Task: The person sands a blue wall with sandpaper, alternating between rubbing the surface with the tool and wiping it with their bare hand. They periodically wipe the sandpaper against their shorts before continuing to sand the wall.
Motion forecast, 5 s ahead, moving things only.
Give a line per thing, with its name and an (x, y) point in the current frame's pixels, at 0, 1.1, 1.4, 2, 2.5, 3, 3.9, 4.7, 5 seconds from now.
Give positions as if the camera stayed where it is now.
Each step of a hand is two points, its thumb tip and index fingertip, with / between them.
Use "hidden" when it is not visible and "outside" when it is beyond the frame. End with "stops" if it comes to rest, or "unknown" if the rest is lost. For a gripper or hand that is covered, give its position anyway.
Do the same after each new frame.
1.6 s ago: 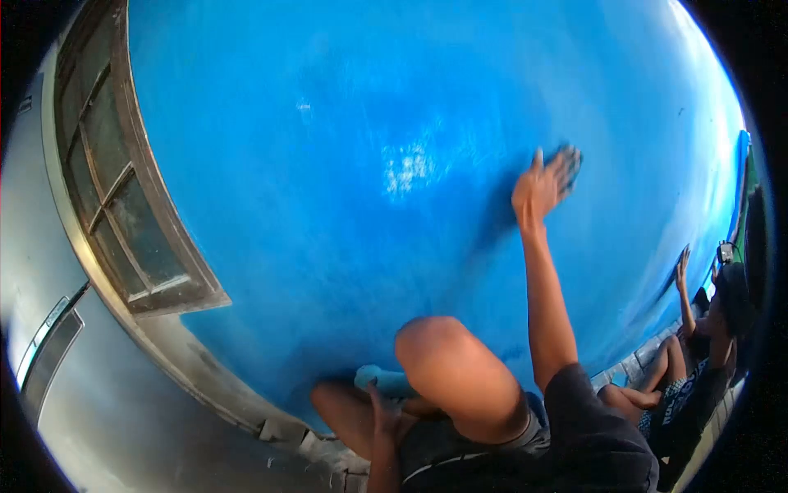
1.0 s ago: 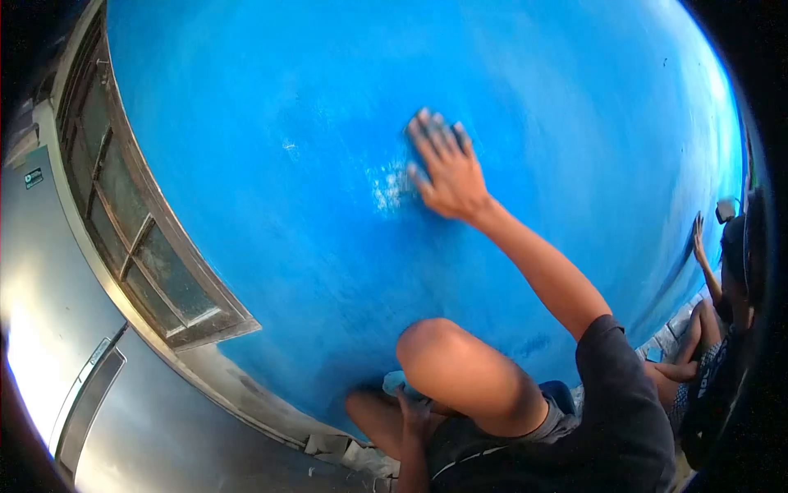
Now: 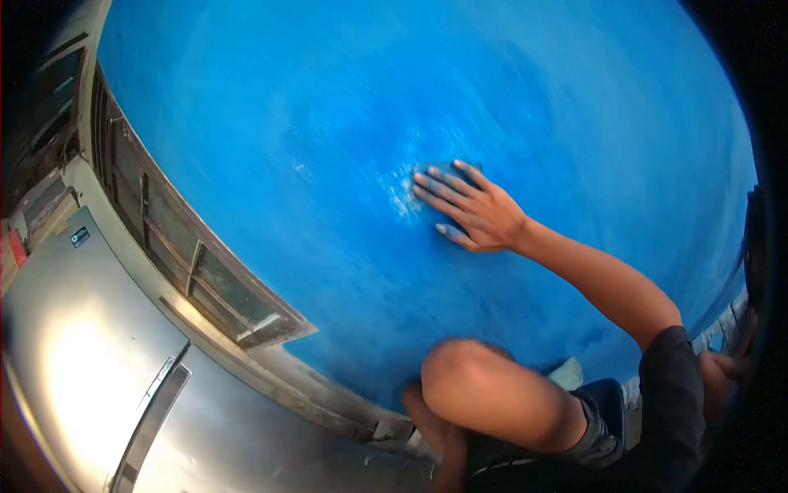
blue-stained sandpaper: (448, 182) (343, 204) (338, 160) (461, 131) (565, 121) (428, 246) (355, 209) (348, 167) (390, 229)
left hand: (459, 408)/(435, 390) (451, 396)/(466, 372) (482, 386)/(465, 375) unknown
right hand: (436, 222)/(415, 180) (352, 233)/(333, 197) (349, 190)/(326, 156) unknown

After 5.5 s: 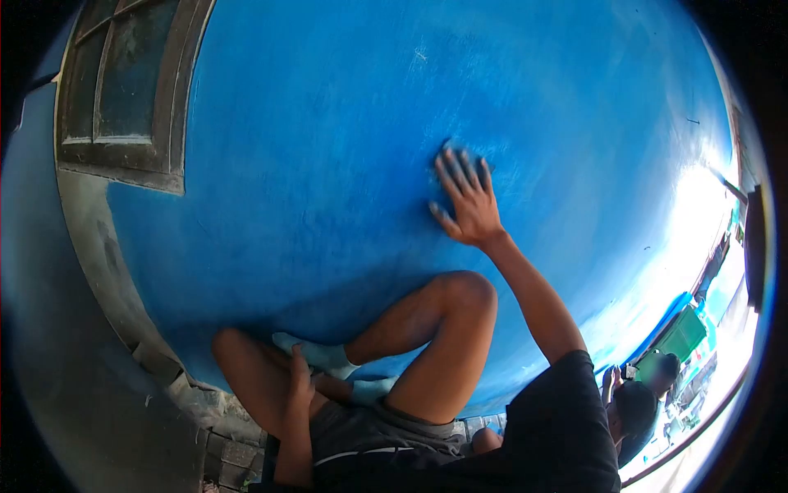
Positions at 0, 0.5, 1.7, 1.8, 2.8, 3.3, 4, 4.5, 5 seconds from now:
blue-stained sandpaper: (457, 163) (543, 177) (474, 159) (517, 143) (433, 171) (433, 162) (450, 81) (436, 164) (438, 161)
right hand: (453, 182)/(460, 143) (501, 196)/(520, 165) (456, 188)/(474, 147) (474, 154)/(507, 126) (421, 203)/(427, 158) (410, 194)/(415, 151) (416, 94)/(437, 62) (400, 174)/(423, 142) (412, 162)/(434, 129)

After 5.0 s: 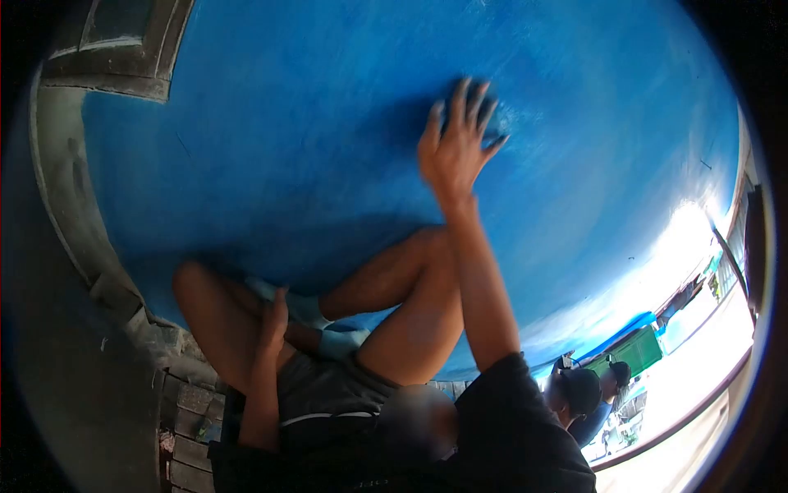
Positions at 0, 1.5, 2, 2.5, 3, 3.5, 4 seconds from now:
blue-stained sandpaper: (474, 108) (341, 235) (293, 302) (298, 301) (304, 301) (300, 302) (313, 296)
left hand: (280, 287)/(283, 288) (330, 237)/(325, 233) (293, 297)/(293, 290) (280, 294)/(285, 289) (279, 290)/(288, 288) (274, 292)/(283, 290) (288, 298)/(291, 290)
right hand: (446, 102)/(476, 76) (386, 191)/(395, 154) (300, 323)/(305, 290) (306, 313)/(311, 284) (306, 307)/(304, 294) (302, 312)/(300, 290) (313, 293)/(316, 280)

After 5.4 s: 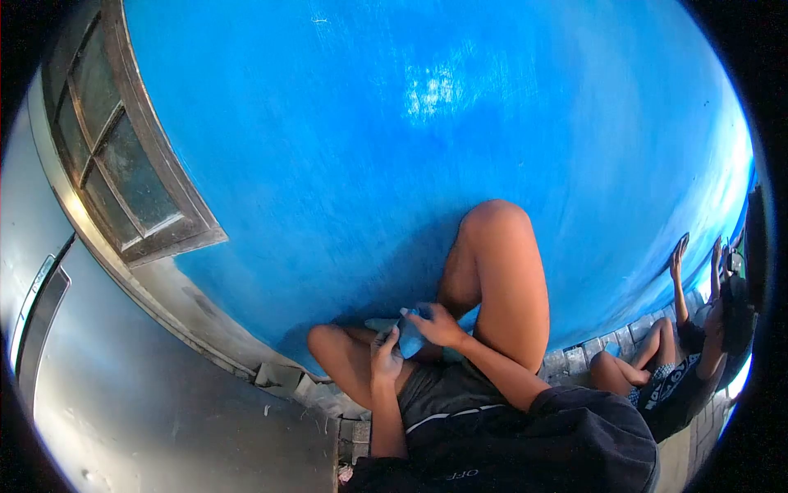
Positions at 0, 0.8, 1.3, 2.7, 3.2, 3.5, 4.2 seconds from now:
right hand: (404, 311)/(414, 319) (404, 313)/(413, 320) (404, 316)/(410, 322) (409, 325)/(406, 318) stops

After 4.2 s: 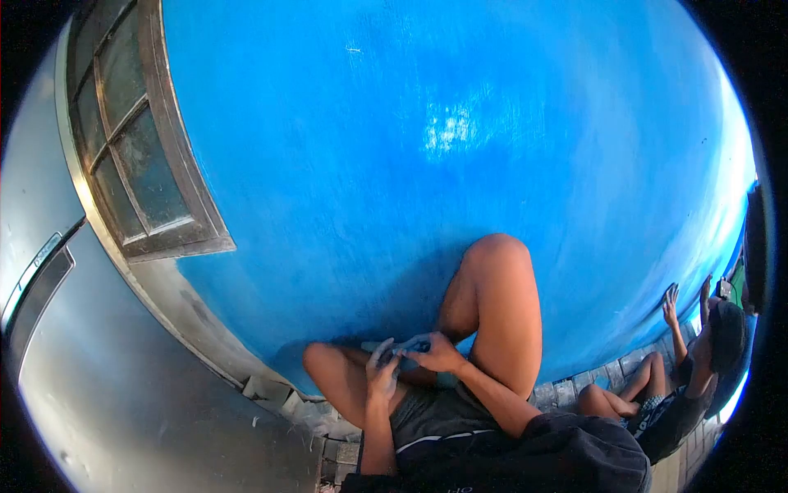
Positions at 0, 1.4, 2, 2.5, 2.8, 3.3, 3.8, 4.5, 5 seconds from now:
blue-stained sandpaper: (408, 349) (426, 346) (423, 359) (411, 361) (415, 362) (430, 357) (423, 343) (477, 303) (567, 194)
left hand: (398, 353)/(394, 343) (415, 359)/(416, 352) (419, 363)/(419, 351) (406, 357)/(405, 337) (411, 359)/(405, 331) (414, 356)/(418, 347) (400, 349)/(402, 349) (432, 348)/(441, 342) (438, 350)/(435, 345)
right hand: (406, 354)/(404, 348) (408, 359)/(415, 340) (413, 380)/(413, 338) (424, 375)/(403, 347) (428, 381)/(407, 346) (431, 350)/(424, 320) (433, 380)/(405, 347) (477, 317)/(472, 277) (558, 196)/(571, 166)

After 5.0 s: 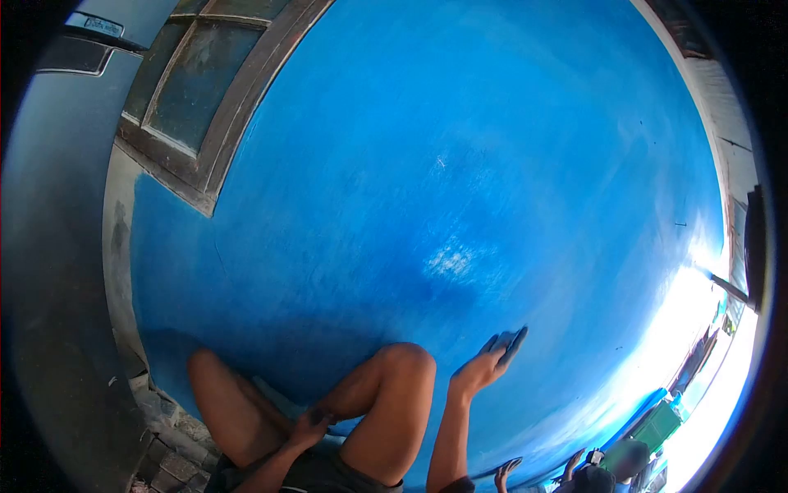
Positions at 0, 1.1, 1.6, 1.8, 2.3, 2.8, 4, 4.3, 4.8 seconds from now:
blue-stained sandpaper: (508, 344) (483, 268) (490, 258) (469, 251) (474, 230) (450, 219) (499, 188) (468, 207) (488, 241)
left hand: (330, 418)/(326, 412) (341, 448)/(331, 442) (338, 450)/(329, 434) (338, 453)/(337, 436) (333, 458)/(333, 441) (329, 454)/(335, 446) (328, 451)/(335, 440) (328, 451)/(335, 442) (328, 454)/(322, 448)
right hand: (503, 342)/(520, 328) (466, 276)/(480, 249) (472, 262)/(487, 235) (449, 262)/(457, 233) (454, 249)/(455, 220) (450, 228)/(448, 200) (471, 188)/(474, 161) (456, 223)/(452, 195) (461, 256)/(461, 227)

